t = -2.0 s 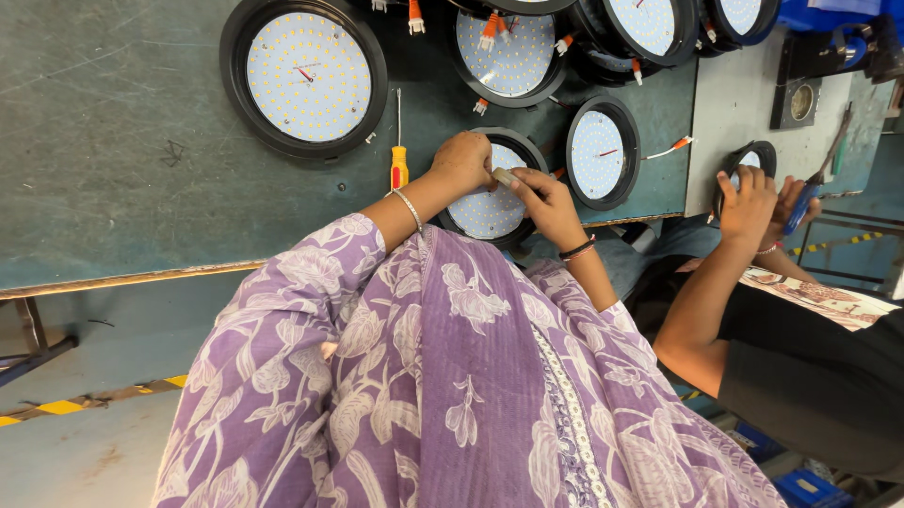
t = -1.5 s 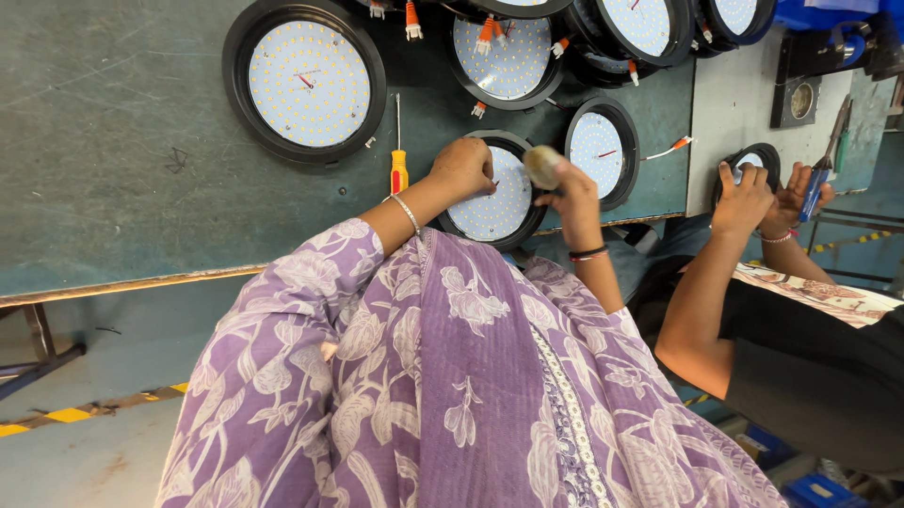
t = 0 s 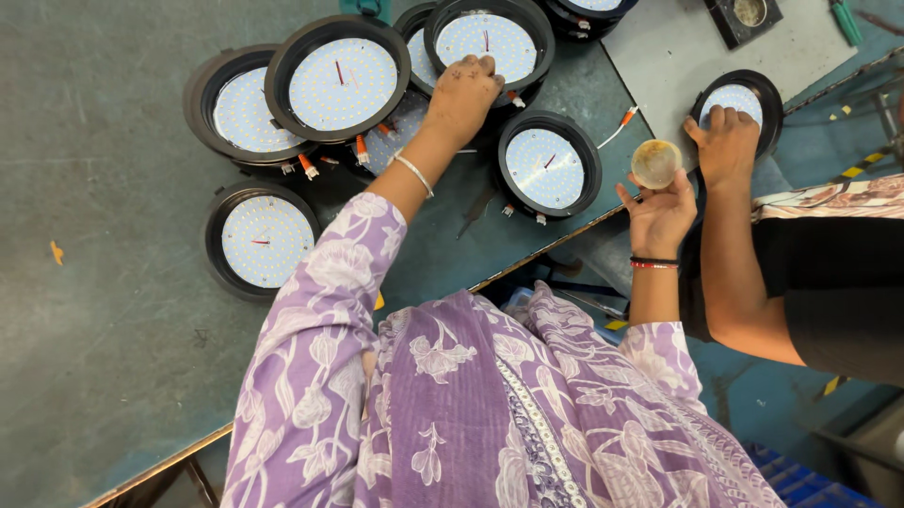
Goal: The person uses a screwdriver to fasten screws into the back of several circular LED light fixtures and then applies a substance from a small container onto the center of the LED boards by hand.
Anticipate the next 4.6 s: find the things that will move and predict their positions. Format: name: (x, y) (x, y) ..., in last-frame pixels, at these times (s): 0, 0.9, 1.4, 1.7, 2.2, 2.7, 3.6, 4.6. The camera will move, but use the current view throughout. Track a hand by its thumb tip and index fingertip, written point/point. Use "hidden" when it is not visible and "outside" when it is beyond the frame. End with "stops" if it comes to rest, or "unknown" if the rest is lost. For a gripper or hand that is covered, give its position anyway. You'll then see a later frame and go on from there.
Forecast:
small round paste container: (655, 164) (449, 237) (423, 242) (418, 251) (416, 259) (433, 235) (411, 271) (645, 216)
round black LED fixture: (487, 47) (415, 262) (414, 269) (415, 270) (418, 270) (418, 267) (399, 273) (470, 256)
left hand: (490, 87)/(496, 76) (406, 313)/(407, 297) (412, 268)/(405, 264) (414, 268)/(400, 261) (414, 269)/(399, 266) (414, 265)/(404, 260) (365, 272)/(349, 260) (417, 247)/(414, 227)
right hand: (683, 175)/(662, 159) (468, 236)/(455, 227) (435, 244)/(430, 234) (427, 253)/(425, 243) (426, 262)/(424, 255) (443, 237)/(437, 229) (423, 283)/(421, 270) (673, 235)/(633, 198)

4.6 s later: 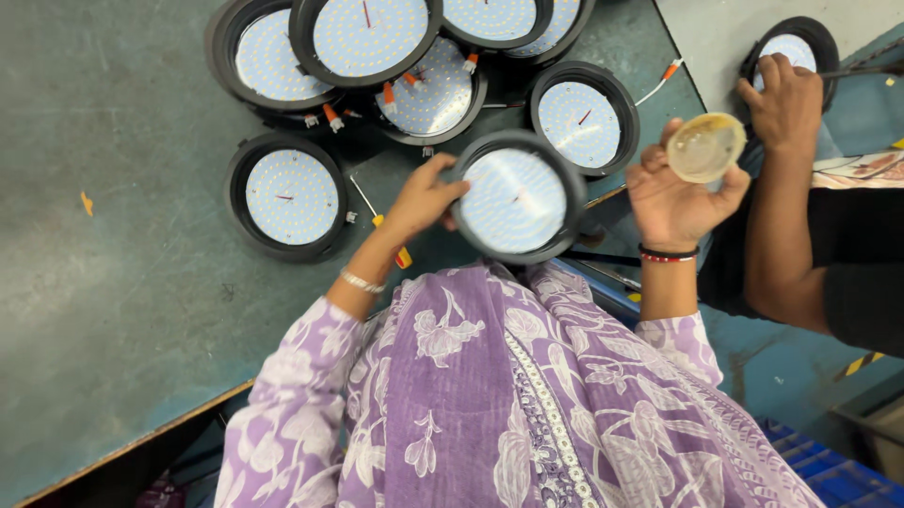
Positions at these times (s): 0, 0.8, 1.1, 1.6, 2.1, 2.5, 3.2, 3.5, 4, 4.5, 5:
small round paste container: (705, 148) (706, 162) (664, 163) (561, 182) (472, 208) (464, 213) (462, 216) (466, 210) (534, 195) (730, 174) (726, 182)
round black LED fixture: (516, 199) (600, 150) (600, 150) (600, 150) (600, 150) (600, 150) (600, 150) (600, 150) (600, 150) (600, 150) hidden
round black LED fixture: (490, 14) (522, 8) (590, 30) (464, 213) (442, 223) (442, 223) (442, 225) (442, 225) (444, 221) (549, 150) (620, 144)
left hand: (467, 185)/(462, 167) (516, 55)/(521, 48) (550, 114)/(562, 92) (450, 267)/(464, 254) (443, 223)/(439, 217) (447, 222)/(438, 220) (445, 223)/(435, 223) (446, 224)/(435, 225) (404, 207)/(384, 194) (491, 142)/(477, 134) (578, 88)/(558, 82)
right hand: (733, 166)/(694, 130) (736, 181)/(708, 145) (696, 180)/(669, 141) (590, 183)/(568, 158) (485, 206)/(473, 187) (470, 207)/(459, 193) (465, 219)/(455, 204) (474, 204)/(465, 187) (566, 184)/(538, 170) (776, 182)/(736, 152) (768, 189)/(740, 174)

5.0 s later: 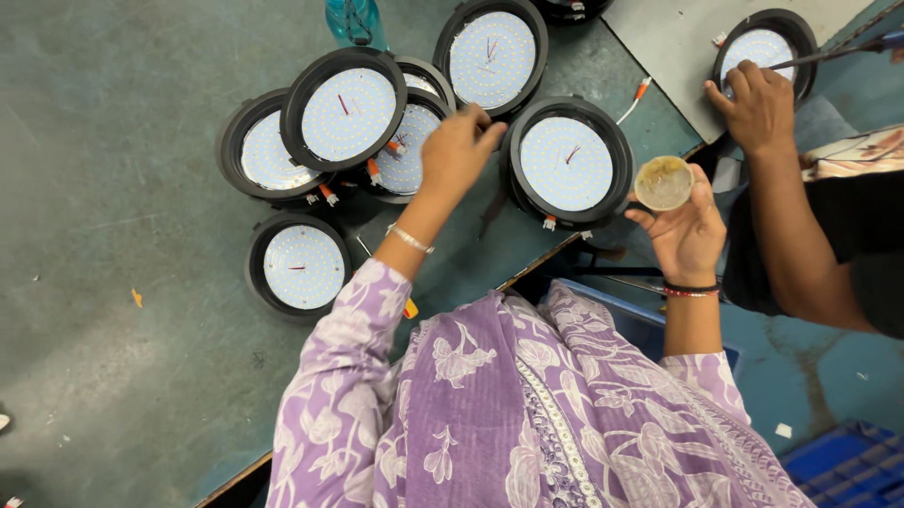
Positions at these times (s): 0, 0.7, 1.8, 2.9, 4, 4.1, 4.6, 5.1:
small round paste container: (664, 183) (566, 204) (461, 261) (459, 263) (476, 291) (492, 301) (562, 291) (573, 283)
round black LED fixture: (347, 113) (409, 188) (451, 266) (449, 267) (426, 285) (407, 283) (507, 70) (599, 105)
left hand: (502, 127)/(484, 126) (398, 270)/(409, 253) (430, 301)/(441, 279) (441, 294)/(442, 283) (377, 300)/(367, 288) (354, 299)/(344, 285) (444, 91)/(442, 91) (568, 85)/(555, 74)
right hand: (705, 184)/(677, 172) (605, 195)/(573, 176) (463, 251)/(459, 240) (453, 255)/(453, 244) (492, 274)/(473, 267) (512, 280)/(487, 274) (602, 264)/(559, 260) (609, 261)/(571, 251)

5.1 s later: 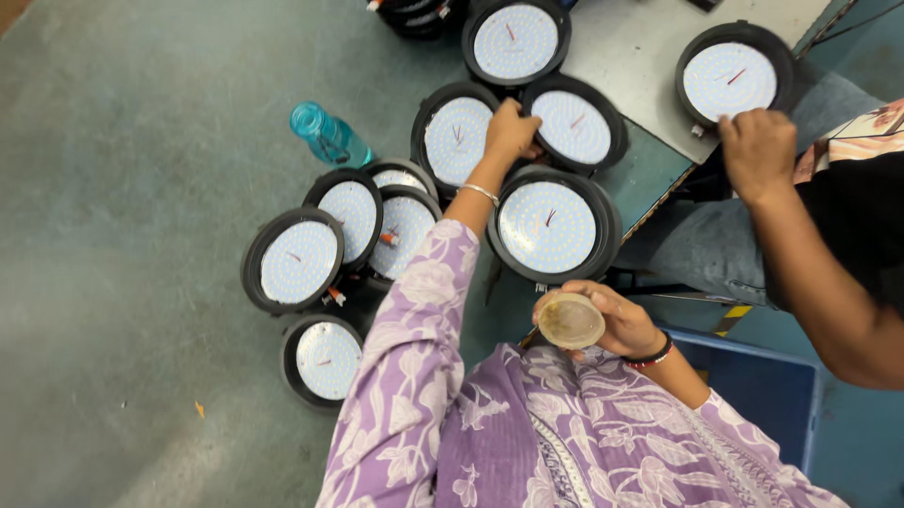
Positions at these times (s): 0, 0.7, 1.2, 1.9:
small round paste container: (571, 320) (548, 312) (541, 310) (469, 305)
round black LED fixture: (572, 126) (550, 118) stops
round black LED fixture: (459, 138) (450, 129) (425, 332) (438, 334)
left hand: (536, 118)/(522, 109) (482, 150)/(474, 139) (410, 378)/(418, 355) (438, 359)/(442, 338)
right hand: (600, 292)/(562, 290) (576, 284)/(538, 283) (566, 280)/(527, 278) (472, 295)/(468, 280)

